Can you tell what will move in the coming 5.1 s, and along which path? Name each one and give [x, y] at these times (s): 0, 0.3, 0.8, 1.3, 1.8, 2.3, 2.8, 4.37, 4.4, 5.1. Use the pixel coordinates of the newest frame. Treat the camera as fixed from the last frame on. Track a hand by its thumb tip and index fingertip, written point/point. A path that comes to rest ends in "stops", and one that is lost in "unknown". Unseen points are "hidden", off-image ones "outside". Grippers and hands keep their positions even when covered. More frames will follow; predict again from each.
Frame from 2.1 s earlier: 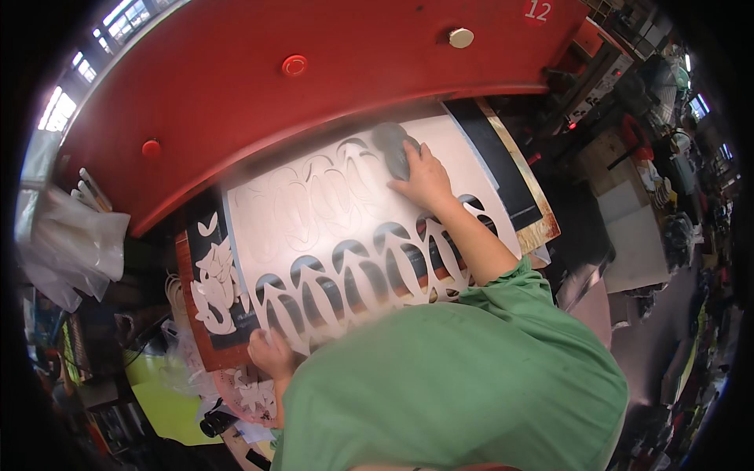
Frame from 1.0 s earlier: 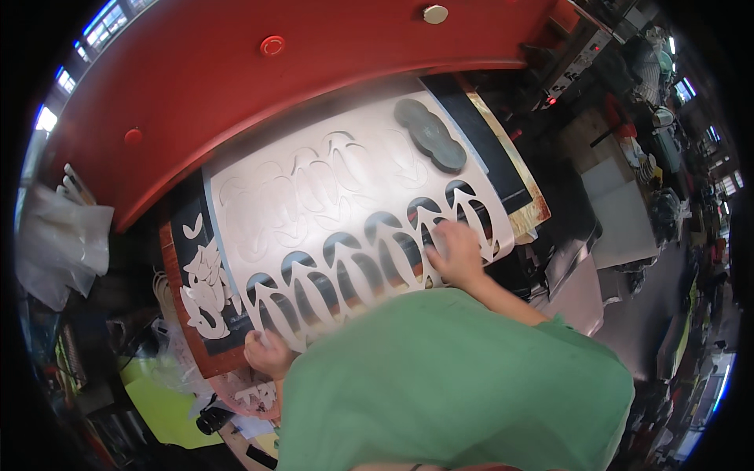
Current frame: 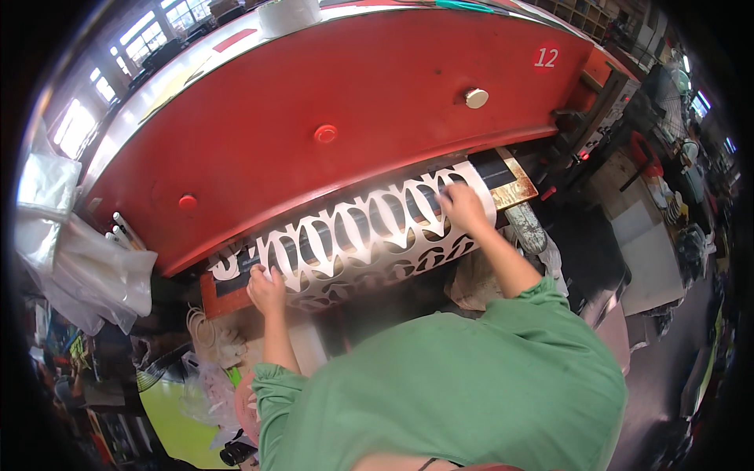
dark sole-shaped cutting die: [447, 161] [447, 161] [447, 161] [458, 188] [478, 192] [523, 209] stops
pale pink sheet with cut-outs: [359, 218] [359, 222] [370, 234] [379, 274] [384, 276] [384, 276] [403, 280] [391, 272] [391, 272] [376, 267]
sliding press table with dark cutting mat: [365, 218] [364, 225] [373, 234] [383, 275] [383, 275] [398, 261] stops
small pale crescent cut-out pieces: hidden hidden hidden hidden hidden hidden hidden [468, 224] [471, 221] [452, 204]
left hand: [273, 269]/[262, 268] [274, 269]/[262, 268] [279, 290]/[267, 290] [305, 373]/[293, 372] [303, 379]/[292, 378] [297, 371]/[289, 373] [489, 205]/[482, 230] [452, 200]/[452, 201] [450, 199]/[449, 201] [457, 218]/[450, 191]
right hand: [437, 198]/[445, 193] [436, 214]/[444, 209] [447, 234]/[457, 232] [459, 215]/[471, 186] [472, 200]/[479, 173] [531, 226]/[536, 217] [495, 235]/[488, 231] [480, 204]/[466, 211] [483, 202]/[470, 209] [429, 189]/[439, 177]

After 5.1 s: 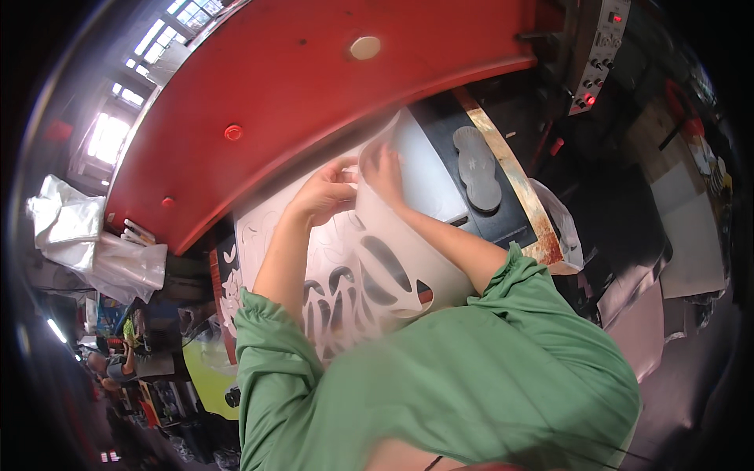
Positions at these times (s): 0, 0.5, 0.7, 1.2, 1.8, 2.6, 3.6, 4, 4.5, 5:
pale pink sheet with cut-outs: [348, 235] [352, 236] [350, 235] [351, 234] [352, 232] [334, 228] [354, 235] [359, 234] [360, 243] [356, 245]
left hand: [360, 190]/[362, 161] [367, 175]/[373, 171] [362, 172]/[372, 171] [359, 167]/[370, 165] [357, 163]/[364, 162] [338, 156]/[348, 155] [337, 134]/[344, 136] [338, 132]/[340, 136] [365, 152]/[362, 154] [370, 221]/[352, 195]
right hand: [361, 160]/[383, 144] [360, 161]/[369, 152] [356, 157]/[374, 148] [359, 156]/[374, 148] [382, 162]/[376, 161] [358, 157]/[353, 162] [368, 155]/[364, 150] [402, 176]/[405, 165] [358, 185]/[355, 171] [377, 215]/[374, 199]

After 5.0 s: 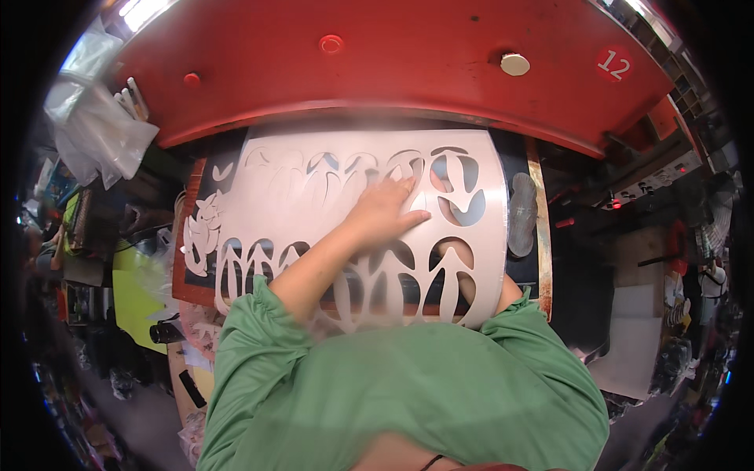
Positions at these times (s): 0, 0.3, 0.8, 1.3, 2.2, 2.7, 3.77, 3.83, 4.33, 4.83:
pale pink sheet with cut-outs: [359, 224] [358, 223] [361, 224] [368, 223] [364, 233] [366, 230] [356, 235] [354, 236] [351, 234] [340, 235]
left hand: [421, 217]/[408, 179] [426, 198]/[415, 179] [432, 193]/[416, 175] [415, 204]/[414, 160] [400, 209]/[404, 180] [402, 194]/[393, 165] [409, 195]/[396, 168] [412, 195]/[399, 167] [416, 197]/[404, 170] [377, 205]/[376, 168]
right hand: [424, 213]/[427, 195] [431, 223]/[434, 204] [433, 215]/[435, 194] [441, 175]/[436, 155] [427, 214]/[423, 191] [429, 215]/[415, 199] [431, 199]/[426, 183] [429, 202]/[426, 185] [414, 207]/[411, 190] [399, 200]/[394, 185]

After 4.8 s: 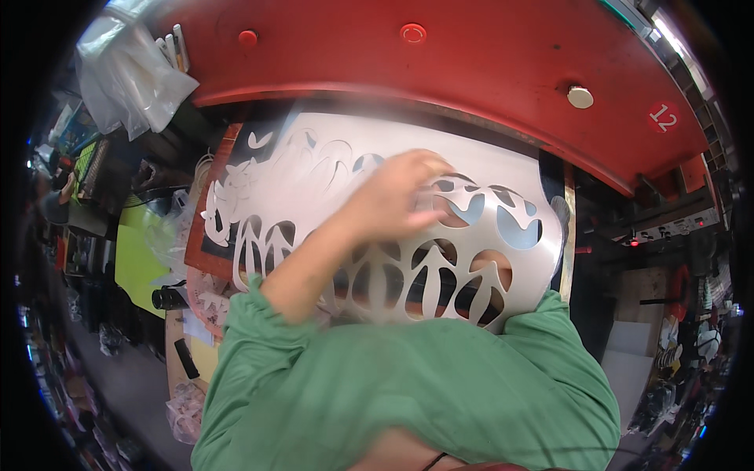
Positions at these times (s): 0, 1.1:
left hand: [438, 207]/[443, 170] [416, 183]/[415, 176]
right hand: [451, 204]/[446, 188] [456, 186]/[441, 173]

